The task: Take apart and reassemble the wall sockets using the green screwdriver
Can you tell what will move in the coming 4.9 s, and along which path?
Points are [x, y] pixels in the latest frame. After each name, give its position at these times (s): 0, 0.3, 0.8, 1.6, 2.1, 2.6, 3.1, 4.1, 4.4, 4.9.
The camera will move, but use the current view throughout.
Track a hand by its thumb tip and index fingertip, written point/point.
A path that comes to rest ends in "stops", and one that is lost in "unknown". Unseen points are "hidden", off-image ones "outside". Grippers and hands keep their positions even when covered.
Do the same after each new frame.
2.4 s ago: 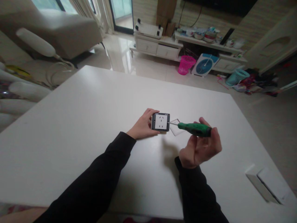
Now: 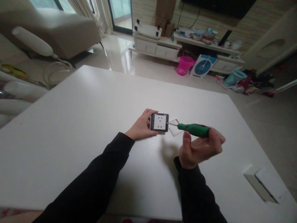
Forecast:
right hand: [185, 133]/[213, 130] [187, 135]/[213, 130] [185, 133]/[213, 130] [187, 135]/[218, 128] [188, 134]/[221, 128] [188, 137]/[222, 127] [189, 136]/[224, 128] [185, 132]/[223, 127] [188, 134]/[225, 127] [187, 133]/[226, 126]

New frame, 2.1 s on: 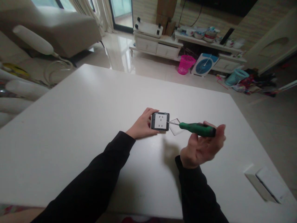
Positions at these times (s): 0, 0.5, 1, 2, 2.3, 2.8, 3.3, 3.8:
green screwdriver: [193, 128] [192, 128] [194, 129] [193, 129] [194, 128] [195, 128] [196, 127] [204, 130]
right hand: [189, 134]/[223, 127] [189, 137]/[224, 126] [190, 135]/[226, 127] [186, 131]/[225, 126] [188, 133]/[227, 126] [188, 132]/[228, 125] [191, 132]/[228, 123] [198, 129]/[241, 129]

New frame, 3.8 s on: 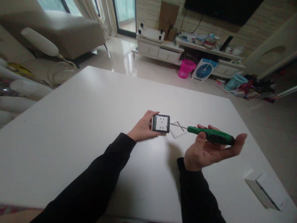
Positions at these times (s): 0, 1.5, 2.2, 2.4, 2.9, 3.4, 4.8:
green screwdriver: [204, 133] [176, 135] [178, 136] [178, 135] [177, 132] [177, 132] [173, 130]
left hand: [160, 135]/[161, 114] [160, 137]/[159, 119] [162, 135]/[158, 118] [162, 134]/[159, 117] [161, 134]/[160, 120] [158, 131]/[160, 120] [158, 128]/[160, 123]
right hand: [198, 132]/[240, 134] [181, 125]/[180, 121] [182, 124]/[180, 124] [182, 124]/[180, 124] [169, 127]/[179, 121] [169, 128]/[178, 120] [163, 131]/[164, 126]

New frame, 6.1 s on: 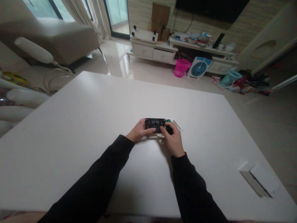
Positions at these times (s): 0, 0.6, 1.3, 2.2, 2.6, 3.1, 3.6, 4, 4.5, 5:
black socket module with white face: [155, 125] [154, 126] [154, 128] [154, 130] [152, 130] [151, 129] [150, 128] [150, 128] [148, 128] [145, 120]
left hand: [157, 131]/[158, 128] [156, 130]/[159, 125] [157, 131]/[160, 128] [157, 131]/[160, 128] [153, 129]/[157, 129] [151, 128]/[156, 126] [150, 127]/[155, 125] [148, 126]/[154, 126] [145, 123]/[153, 124] [141, 116]/[148, 116]
right hand: [161, 127]/[161, 125] [163, 125]/[164, 124] [162, 132]/[162, 124] [163, 133]/[162, 126] [159, 135]/[160, 126] [159, 133]/[162, 124] [158, 132]/[163, 124] [158, 133]/[162, 125] [156, 134]/[162, 125] [161, 135]/[158, 128]

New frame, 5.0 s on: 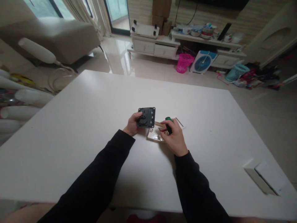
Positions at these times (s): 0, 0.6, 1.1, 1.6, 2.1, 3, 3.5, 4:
green screwdriver: [169, 128] [167, 127] [165, 128] [165, 129] [173, 128] [178, 133] [183, 133] [185, 132]
black socket module with white face: [146, 117] [147, 109] [148, 109] [149, 109] [152, 113] [163, 122] [173, 121] [176, 120]
left hand: [142, 112]/[150, 113] [145, 107]/[148, 109] [149, 110]/[150, 113] [152, 115]/[151, 114] [153, 121]/[154, 118] [160, 132]/[162, 129] [160, 129]/[160, 131] [159, 132]/[162, 124]
right hand: [162, 131]/[160, 125] [163, 133]/[158, 126] [160, 133]/[154, 128] [160, 134]/[155, 129] [164, 127]/[164, 122] [172, 122]/[179, 118] [180, 120]/[188, 118] [183, 120]/[191, 119]

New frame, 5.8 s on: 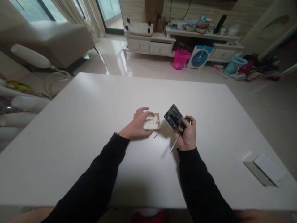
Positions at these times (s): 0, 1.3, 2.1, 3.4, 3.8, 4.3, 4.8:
green screwdriver: [182, 129] [182, 129] [177, 117] [161, 105] [189, 110] [183, 104] [176, 99]
black socket module with white face: [174, 118] [175, 117] [163, 115] [153, 119] stops
white square socket cover frame: [174, 122] [174, 122] [174, 122] [174, 122] [174, 122] [173, 123] [170, 110]
small metal screw: [155, 136] [147, 123] hidden hidden hidden hidden hidden
left hand: [152, 131]/[154, 117] [146, 123]/[146, 124] [152, 133]/[148, 107] [152, 131]/[152, 111] [153, 132]/[152, 111] [154, 131]/[152, 110] [154, 131]/[151, 108]
right hand: [181, 118]/[188, 118] [182, 118]/[189, 117] [171, 111]/[176, 109] [158, 108]/[153, 106] [185, 111]/[180, 111] [176, 120]/[180, 119] [173, 109]/[175, 109]

